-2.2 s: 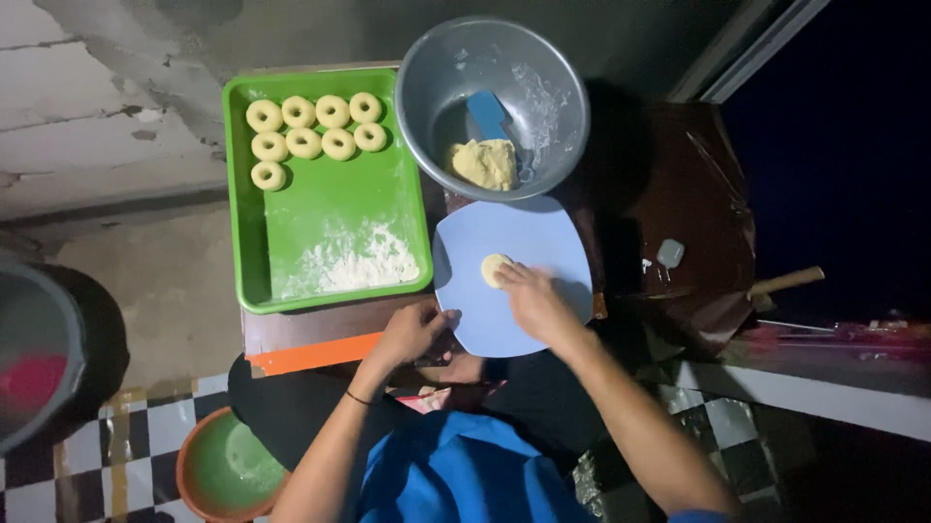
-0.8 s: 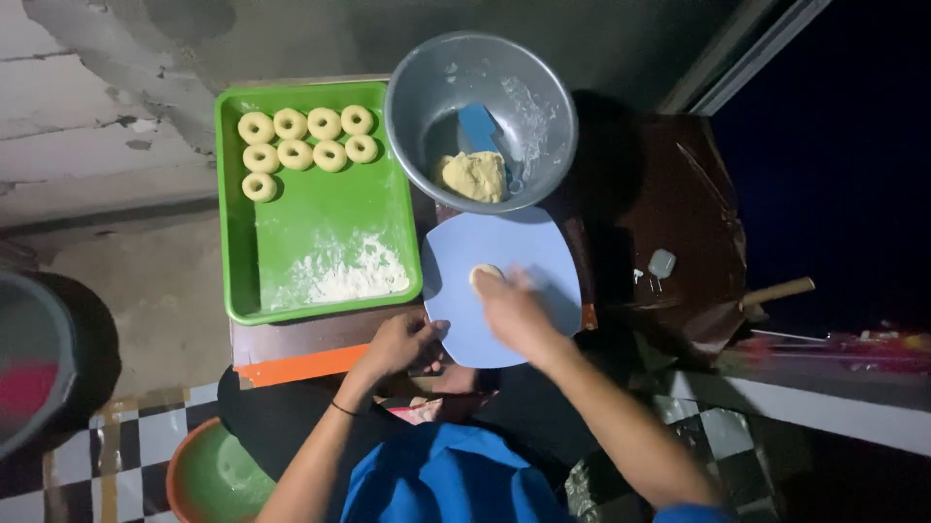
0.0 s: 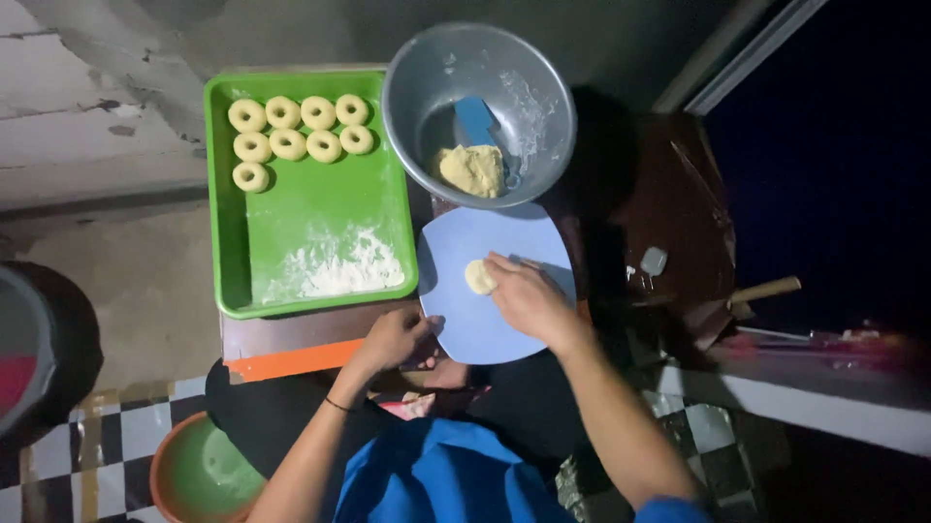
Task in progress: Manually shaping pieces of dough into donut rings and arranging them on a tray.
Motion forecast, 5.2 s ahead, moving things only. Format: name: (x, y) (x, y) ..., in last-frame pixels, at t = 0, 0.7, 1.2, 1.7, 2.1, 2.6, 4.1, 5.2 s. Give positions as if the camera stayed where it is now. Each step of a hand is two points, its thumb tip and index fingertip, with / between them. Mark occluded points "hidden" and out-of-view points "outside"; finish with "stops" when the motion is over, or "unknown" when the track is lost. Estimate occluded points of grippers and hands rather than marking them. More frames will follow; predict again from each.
right hand: (502, 288)/(486, 270) (506, 287)/(482, 272) (514, 266)/(533, 231) (517, 279)/(493, 238) (495, 296)/(469, 274) (520, 286)/(498, 265) (501, 301)/(496, 306) (497, 300)/(469, 283)

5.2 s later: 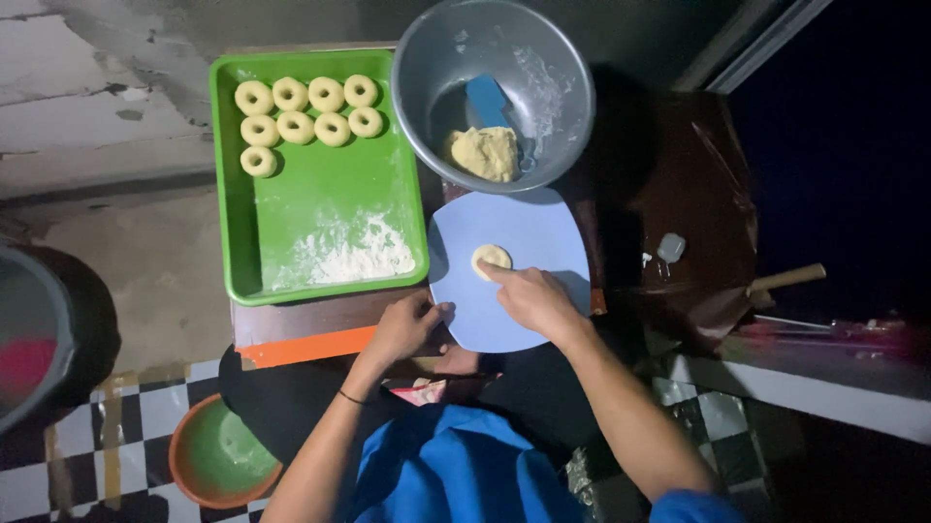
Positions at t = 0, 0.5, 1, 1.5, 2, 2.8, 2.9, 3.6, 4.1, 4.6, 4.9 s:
right hand: (508, 288)/(480, 270) (517, 307)/(488, 287) (528, 293)/(505, 269) (521, 279)/(514, 272) (507, 265)/(490, 221) (502, 274)/(490, 249) (500, 267)/(487, 225) (509, 298)/(485, 272) (523, 299)/(496, 266) (513, 302)/(489, 261) (511, 293)/(489, 261)

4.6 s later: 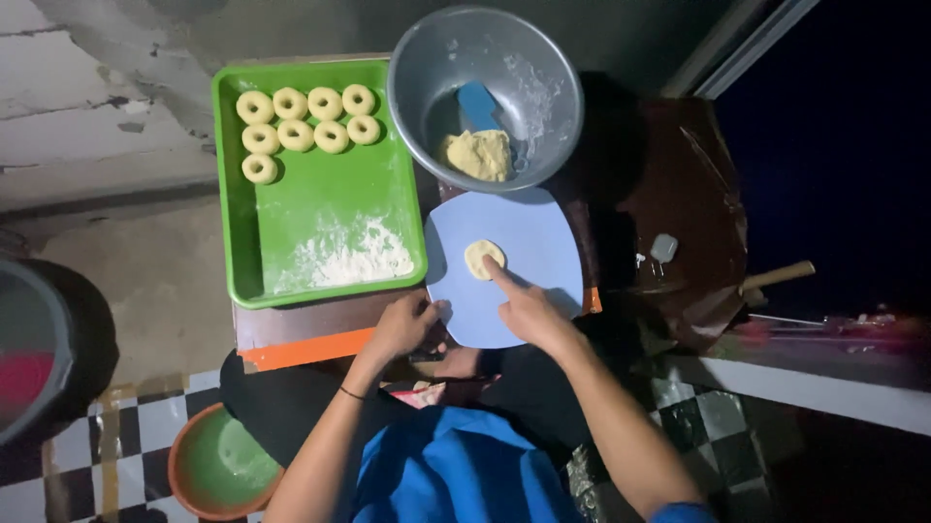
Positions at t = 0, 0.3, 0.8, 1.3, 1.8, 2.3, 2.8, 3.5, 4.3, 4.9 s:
right hand: (510, 307)/(485, 266) (507, 297)/(486, 266) (497, 292)/(477, 256) (503, 289)/(485, 246) (489, 281)/(473, 248) (486, 281)/(470, 264) (495, 279)/(486, 262) (514, 274)/(496, 247) (498, 272)/(480, 236) (508, 258)/(489, 229)

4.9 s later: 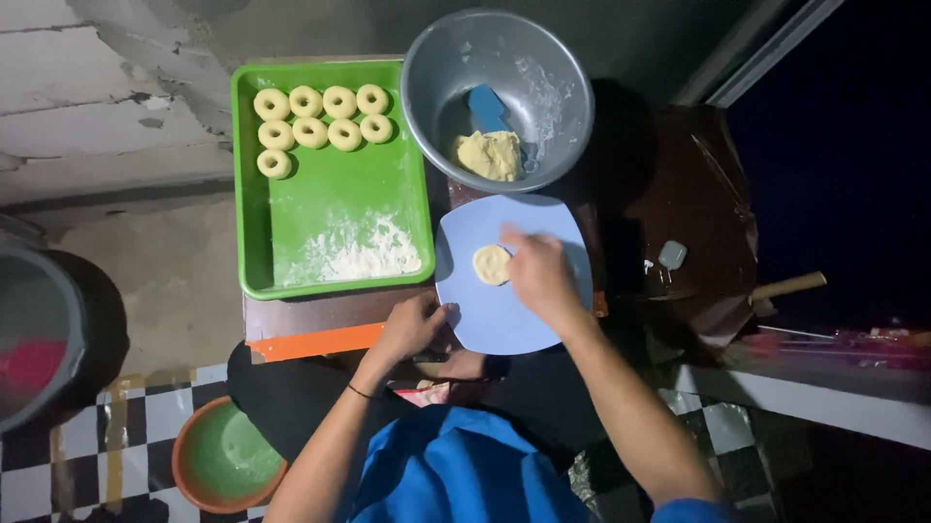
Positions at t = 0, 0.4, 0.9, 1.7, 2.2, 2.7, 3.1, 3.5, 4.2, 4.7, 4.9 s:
right hand: (519, 262)/(500, 232) (512, 281)/(495, 256) (505, 276)/(488, 260) (497, 269)/(479, 251) (495, 277)/(478, 257) (507, 284)/(497, 264) (517, 283)/(498, 271) (508, 291)/(489, 279) (513, 276)/(492, 266) (492, 276)/(472, 261) (502, 284)/(475, 254)

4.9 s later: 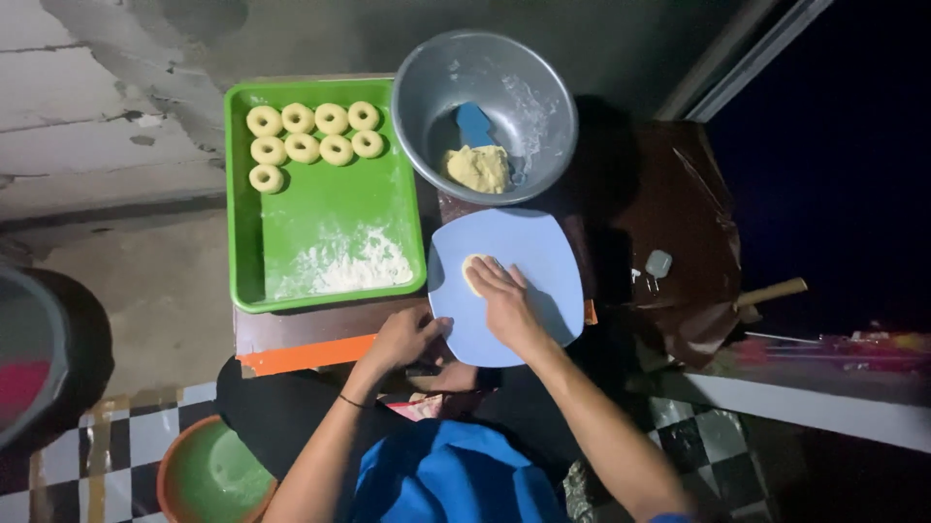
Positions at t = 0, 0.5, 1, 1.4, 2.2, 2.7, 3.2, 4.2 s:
right hand: (493, 297)/(465, 268) (500, 301)/(478, 288) (500, 307)/(479, 294) (499, 284)/(481, 279) (475, 273)/(464, 258) (473, 273)/(471, 266) (482, 325)/(481, 293) (431, 268)/(436, 226)

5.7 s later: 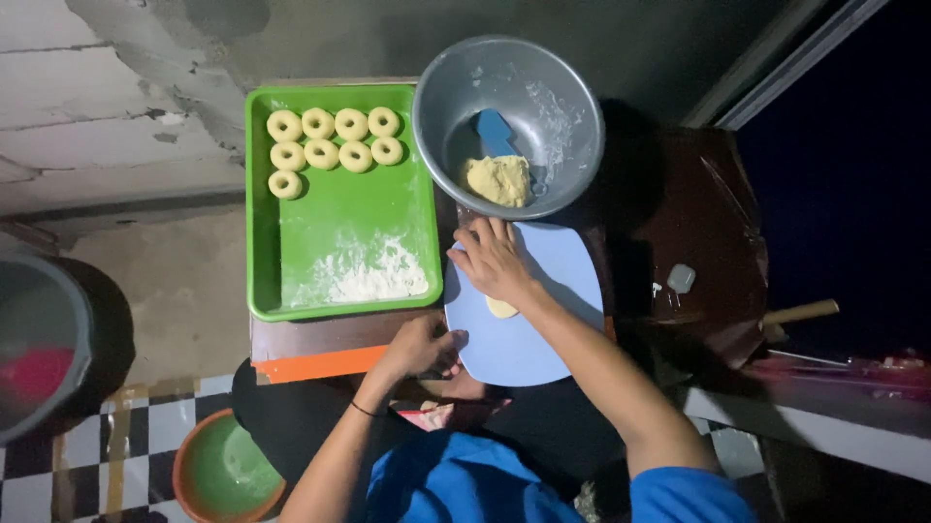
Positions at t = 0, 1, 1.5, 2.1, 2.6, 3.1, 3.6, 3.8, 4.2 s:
small round piece of dough: (502, 298) (509, 300) (507, 298) (509, 296) (499, 287) (499, 287) (494, 274) stops
left hand: (464, 338)/(453, 340) (459, 332)/(450, 335) (461, 328)/(451, 332) (461, 327)/(451, 334) stops
right hand: (449, 252)/(458, 237) (487, 238)/(488, 231) (487, 233)/(493, 232) (477, 254)/(476, 230) (517, 271)/(509, 260) (503, 281)/(504, 264) (495, 308)/(500, 283) (492, 277)/(508, 233) (477, 294)/(480, 258)

